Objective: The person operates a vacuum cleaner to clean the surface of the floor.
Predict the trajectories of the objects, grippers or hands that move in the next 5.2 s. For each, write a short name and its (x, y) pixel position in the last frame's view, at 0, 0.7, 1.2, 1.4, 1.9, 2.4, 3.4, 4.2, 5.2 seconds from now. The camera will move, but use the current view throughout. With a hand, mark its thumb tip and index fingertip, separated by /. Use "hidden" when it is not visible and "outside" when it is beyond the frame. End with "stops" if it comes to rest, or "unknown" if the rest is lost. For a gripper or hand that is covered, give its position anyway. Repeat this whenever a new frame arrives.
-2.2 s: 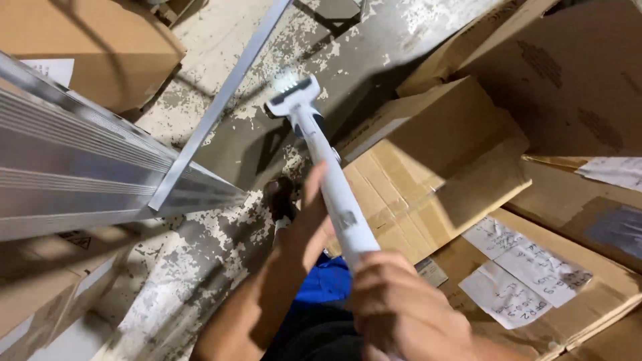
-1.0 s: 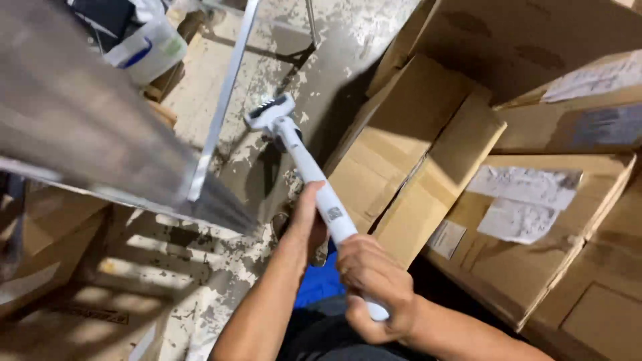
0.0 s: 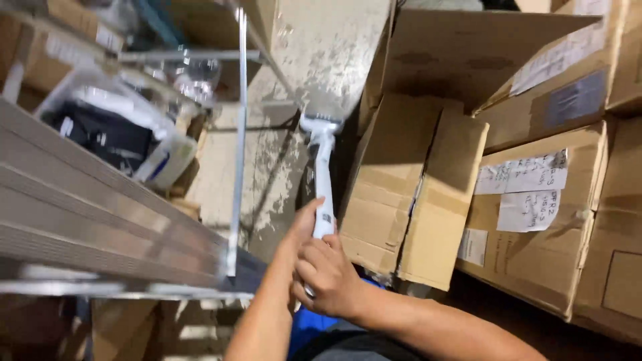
white stick vacuum cleaner: (323, 186) (315, 168) (330, 114) (343, 63) outside outside outside outside outside
left hand: (324, 198)/(331, 218) (319, 183)/(332, 202) (357, 163)/(353, 166) (367, 125)/(361, 126) (365, 43)/(357, 45) (372, 3)/(367, 7) outside outside outside
right hand: (292, 275)/(305, 275) (282, 244)/(294, 243) (324, 193)/(329, 192) (338, 128)/(344, 131) (343, 26)/(346, 15) outside outside outside outside

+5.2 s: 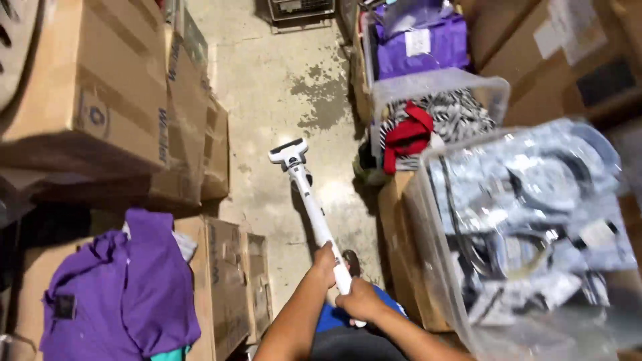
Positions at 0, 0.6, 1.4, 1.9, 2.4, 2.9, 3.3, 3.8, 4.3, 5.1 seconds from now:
white stick vacuum cleaner: (314, 216) (272, 102) outside outside outside outside outside outside outside outside
left hand: (329, 240)/(335, 248) (294, 133)/(301, 143) (246, 13)/(250, 28) outside outside outside outside outside outside outside
right hand: (340, 302)/(340, 296) (291, 153)/(291, 153) (232, 7)/(233, 11) outside outside outside outside outside outside outside

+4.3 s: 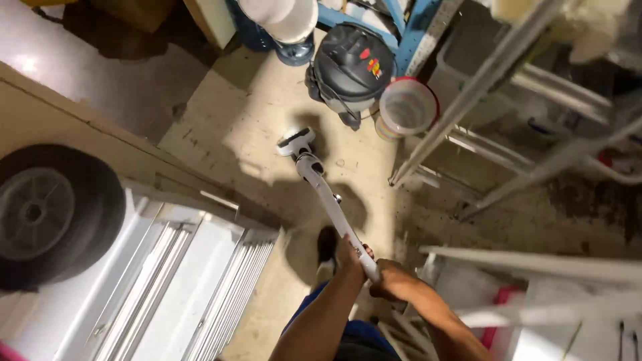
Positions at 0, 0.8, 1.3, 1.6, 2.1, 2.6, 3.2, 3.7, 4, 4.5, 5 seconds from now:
white stick vacuum cleaner: (329, 201) (322, 89) (293, 55) (261, 42) (196, 11) outside outside outside outside outside outside
left hand: (347, 235)/(357, 244) (347, 110)/(360, 112) (323, 71)/(336, 71) (295, 52)/(306, 59) (230, 26)/(243, 36) (172, 5)/(187, 10) (116, 8)/(125, 7) outside outside outside outside
right hand: (372, 293)/(376, 280) (395, 123)/(387, 124) (368, 71)/(356, 77) (334, 55)/(327, 61) (256, 11)/(255, 14) outside outside outside outside outside outside

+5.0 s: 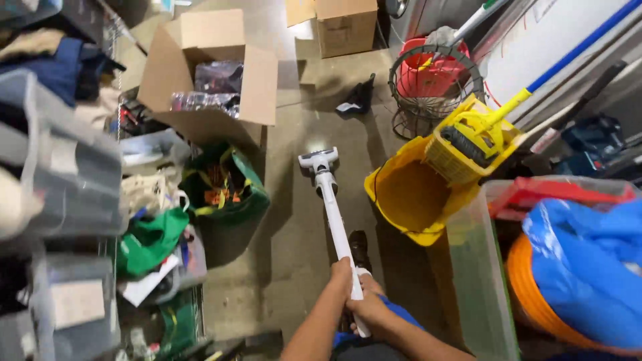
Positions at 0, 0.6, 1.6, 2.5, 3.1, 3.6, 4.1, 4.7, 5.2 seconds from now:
white stick vacuum cleaner: (336, 221) (320, 121) (290, 2) outside outside outside outside outside outside
left hand: (348, 262)/(355, 266) (330, 159)/(336, 167) (302, 31)/(309, 36) outside outside outside outside outside outside
right hand: (347, 306)/(349, 289) (324, 174)/(328, 177) (302, 24)/(302, 25) outside outside outside outside outside outside

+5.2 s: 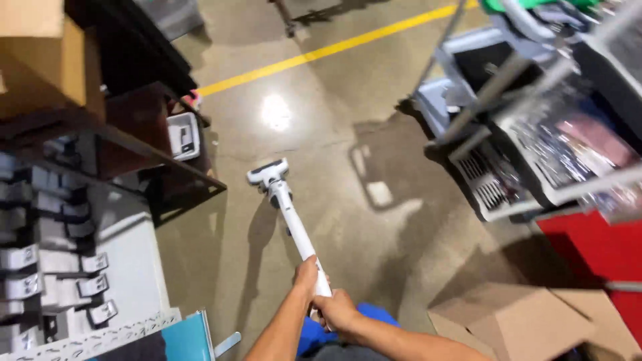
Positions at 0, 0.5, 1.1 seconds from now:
white stick vacuum cleaner: (296, 228) (263, 142) (248, 65)
left hand: (315, 256)/(320, 266) (279, 168)/(283, 182) (269, 99)/(271, 108)
right hand: (315, 303)/(318, 305) (265, 199)/(268, 202) (249, 93)/(251, 96)

